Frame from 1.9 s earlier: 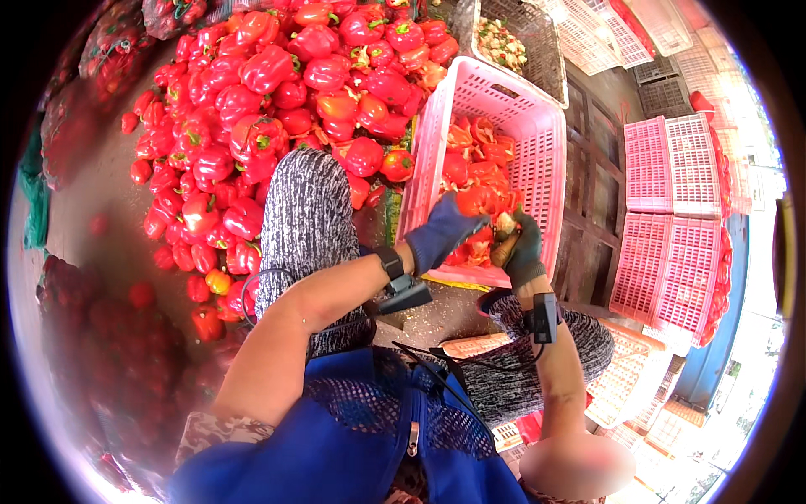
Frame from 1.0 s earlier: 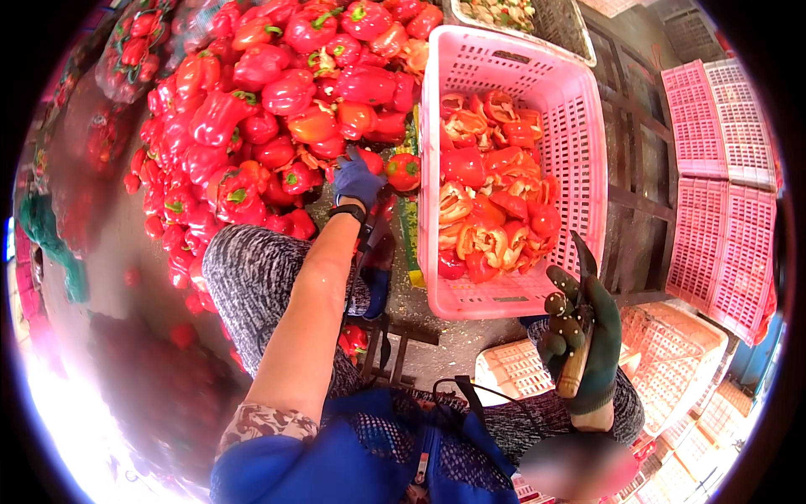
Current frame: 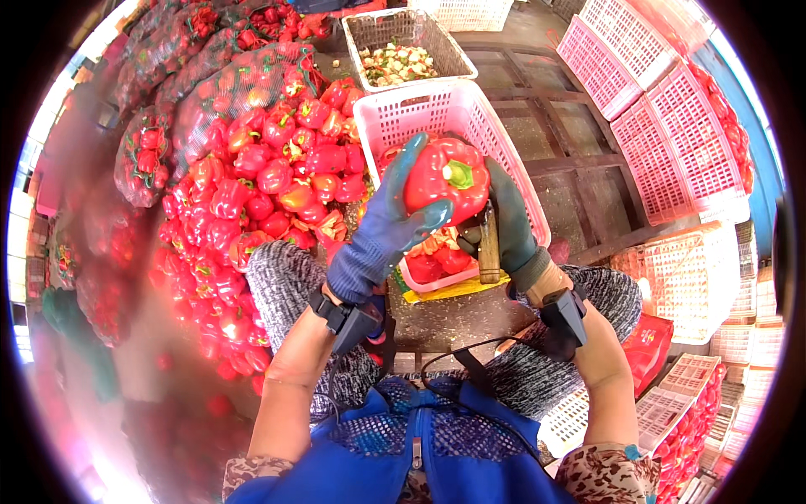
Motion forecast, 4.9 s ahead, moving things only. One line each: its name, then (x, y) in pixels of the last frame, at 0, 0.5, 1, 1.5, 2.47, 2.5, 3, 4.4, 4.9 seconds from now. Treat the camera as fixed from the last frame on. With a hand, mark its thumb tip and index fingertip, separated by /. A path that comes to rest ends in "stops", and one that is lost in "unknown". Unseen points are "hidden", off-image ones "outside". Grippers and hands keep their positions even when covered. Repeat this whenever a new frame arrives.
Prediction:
knife with wooden handle: (487, 229) (463, 166) (426, 191) (434, 209) (483, 193) (463, 179) (457, 209) (486, 197) (499, 94)
red bell pepper: (446, 181) (422, 175) (396, 180) (402, 194) (397, 200) (379, 200) (424, 219) (455, 177) (401, 52)
left hand: (453, 207)/(421, 138) (431, 195)/(417, 160) (403, 193)/(390, 165) (405, 204)/(398, 178) (384, 211)/(395, 195) (385, 214)/(392, 193) (424, 236)/(420, 193) (435, 175)/(433, 183) (384, 200)/(377, 194)
right hand: (491, 167)/(458, 178) (468, 192)/(460, 174) (435, 210)/(436, 176) (430, 184)/(427, 204) (476, 173)/(468, 184) (465, 177)/(456, 185) (443, 232)/(431, 216) (477, 159)/(467, 169) (499, 64)/(477, 75)

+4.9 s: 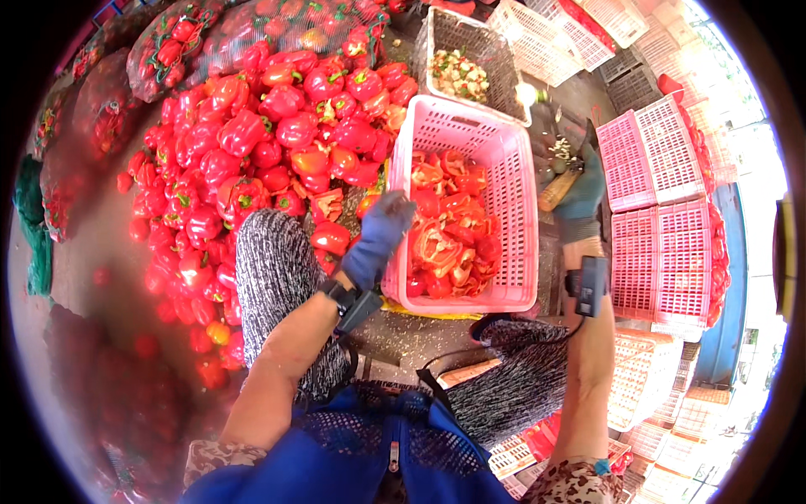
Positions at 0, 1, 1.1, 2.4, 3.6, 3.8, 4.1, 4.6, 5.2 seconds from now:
knife with wooden handle: (573, 174) (530, 283) (527, 287) (528, 237) hidden hidden (530, 126) (556, 250) (530, 249)
red-orange bell pepper: (369, 207) (377, 210) (376, 210) (509, 176) (448, 69) (452, 64) (474, 106) (512, 226) (488, 251)
left hand: (411, 205)/(405, 195) (384, 215)/(371, 204) (379, 213)/(375, 207) (510, 207)/(501, 124) (472, 80)/(442, 57) (451, 54)/(447, 48) (443, 74)/(476, 97) (518, 239)/(517, 180) (497, 237)/(498, 226)
right hand: (587, 150)/(565, 147) (544, 263)/(505, 267) (541, 264)/(503, 268) (561, 174)/(521, 179) (532, 89)/(542, 69) (541, 90)/(555, 78) (523, 120)/(509, 121) (541, 243)/(530, 237) (509, 260)/(504, 242)

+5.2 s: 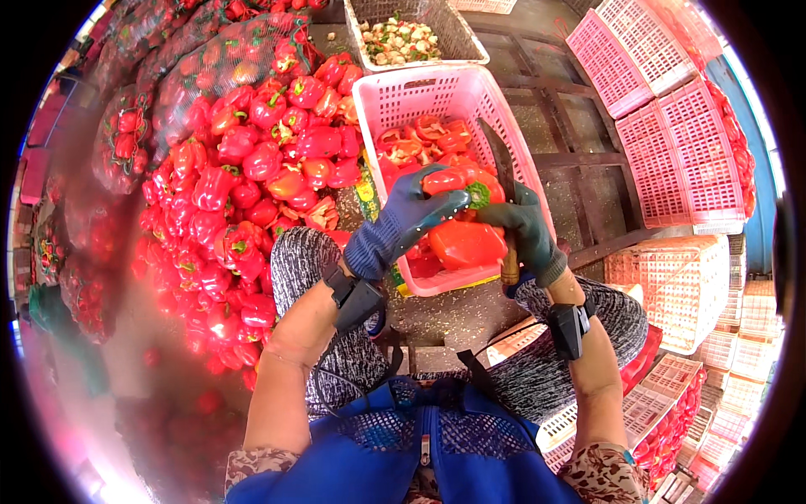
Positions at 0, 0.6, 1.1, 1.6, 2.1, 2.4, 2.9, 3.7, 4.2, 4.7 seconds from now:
knife with wooden handle: (508, 195) (491, 171) (540, 142) (486, 154) (492, 158) (482, 201) (485, 205) (490, 211) (509, 173) (522, 144)
red-orange bell pepper: (463, 214) (473, 236) (398, 124) (433, 166) (447, 173) (445, 177) (460, 197) (451, 185) (478, 224) hidden
left hand: (465, 196)/(465, 184) (434, 209)/(440, 189) (390, 130)/(410, 134) (443, 178)/(445, 167) (434, 172)/(446, 165) (458, 183)/(454, 171) (441, 177)/(459, 177) (470, 198)/(465, 179) (479, 254)/(483, 232) (429, 239)/(417, 202)
right hand: (487, 216)/(477, 198) (474, 236)/(463, 210) (513, 130)/(512, 129) (455, 175)/(456, 165) (463, 189)/(461, 169) (458, 198)/(468, 187) (463, 197)/(468, 189) (488, 180)/(465, 193) (481, 201)/(477, 192) (526, 110)/(508, 118)

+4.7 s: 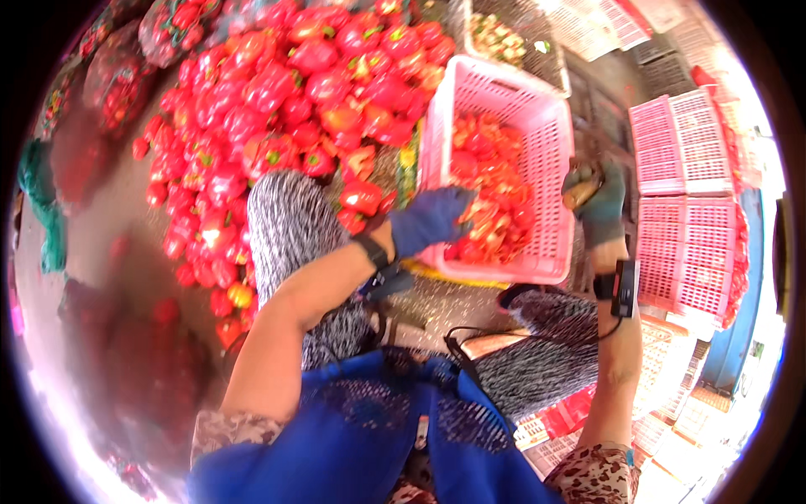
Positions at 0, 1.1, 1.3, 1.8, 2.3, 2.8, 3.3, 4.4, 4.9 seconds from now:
knife with wooden handle: (587, 184) (534, 261) (528, 236) (565, 222) (545, 224) (535, 219) hidden (537, 220) (550, 205)
orange-red bell pepper: (361, 198) (390, 173) (412, 126) (550, 222) (543, 181) (526, 184) (507, 201) (529, 217) (542, 200)
left hand: (471, 226)/(475, 189) (385, 167)/(382, 164) (400, 125)/(407, 122) (524, 195)/(516, 159) (517, 163)/(525, 150) (511, 180)/(505, 145) (478, 184)/(489, 156) (521, 189)/(523, 161) (531, 189)/(536, 169)
right hand: (603, 159)/(586, 158) (532, 247)/(505, 247) (524, 220)/(508, 216) (559, 218)/(543, 194) (561, 218)/(553, 188) (546, 197)/(530, 186) (551, 210)/(555, 202) (515, 226)/(516, 221) (528, 212)/(523, 205)

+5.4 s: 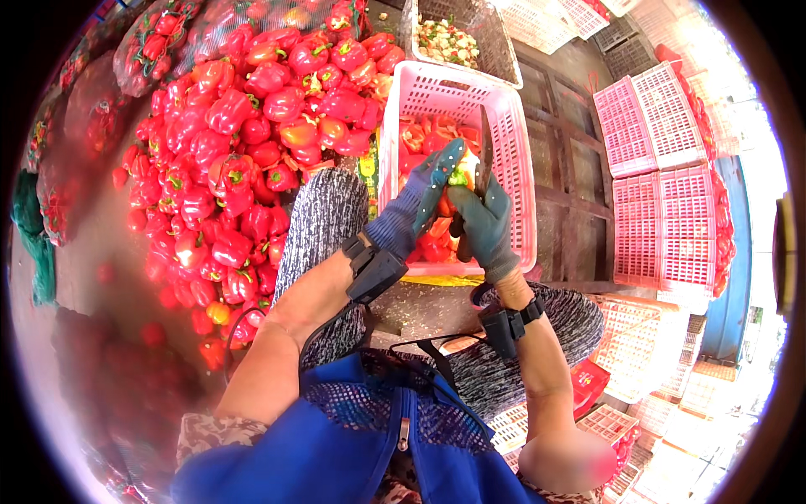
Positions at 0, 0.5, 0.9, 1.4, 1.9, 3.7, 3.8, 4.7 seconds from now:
knife with wooden handle: (484, 174) (466, 170) (487, 178) (500, 216) (543, 195) (498, 215) (515, 223) (519, 246)
orange-red bell pepper: (460, 170) (444, 168) (462, 187) (489, 189) (528, 171) (484, 185) (509, 181) hidden
left hand: (453, 150)/(469, 155) (435, 172)/(457, 155) (457, 149)/(469, 161) (473, 194)/(472, 176) (505, 139)/(494, 147) (478, 220)/(467, 219) (476, 220)/(465, 217) (353, 213)/(344, 211)
right hand: (457, 191)/(454, 182) (445, 188)/(456, 152) (462, 184)/(460, 180) (506, 174)/(483, 182) (542, 168)/(531, 164) (522, 179)/(504, 182) (528, 177)/(510, 180) (522, 209)/(509, 204)

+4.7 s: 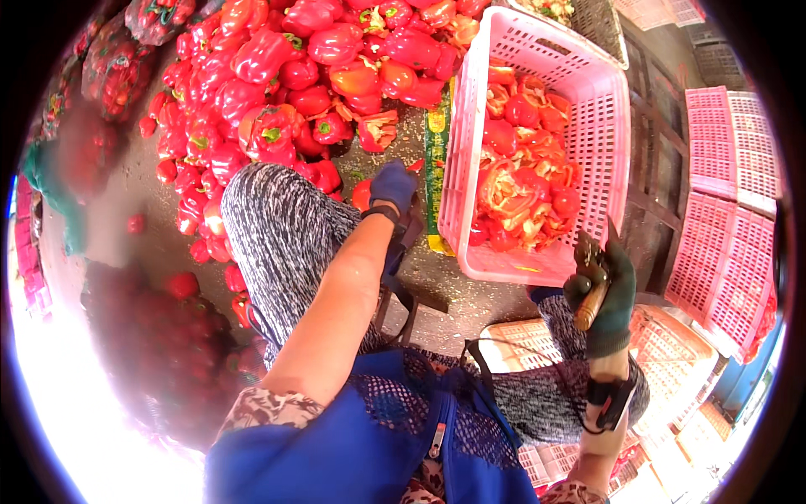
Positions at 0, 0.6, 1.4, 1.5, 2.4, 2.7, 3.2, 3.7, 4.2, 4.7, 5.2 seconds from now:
knife with wooden handle: (602, 280) (599, 280) (584, 273) (589, 276) (653, 272) (622, 248) (620, 233) (628, 231) (636, 229) (657, 252) (646, 270)
split red bell pepper: (377, 130) (377, 130) (402, 65) (433, 49) (650, 198) (616, 173) (604, 175) (605, 179) (613, 214) (625, 227) (657, 211)
left hand: (412, 174)/(401, 170) (370, 164)/(365, 162) (394, 86)/(395, 95) (431, 71)/(428, 75) (615, 213)/(626, 134) (568, 135)/(591, 141) (592, 129)/(609, 132) (597, 160)/(601, 163) (611, 188)/(604, 200) (588, 203)/(586, 206) (616, 151)/(602, 138)
right hand: (618, 239)/(602, 221) (609, 248)/(579, 241) (588, 249)/(568, 247) (593, 246)/(574, 242) (687, 217)/(669, 210) (668, 195)/(651, 174) (637, 194)/(622, 185) (607, 194)/(633, 156) (614, 219)/(607, 191) (644, 249)/(634, 213) (669, 231)/(660, 202)

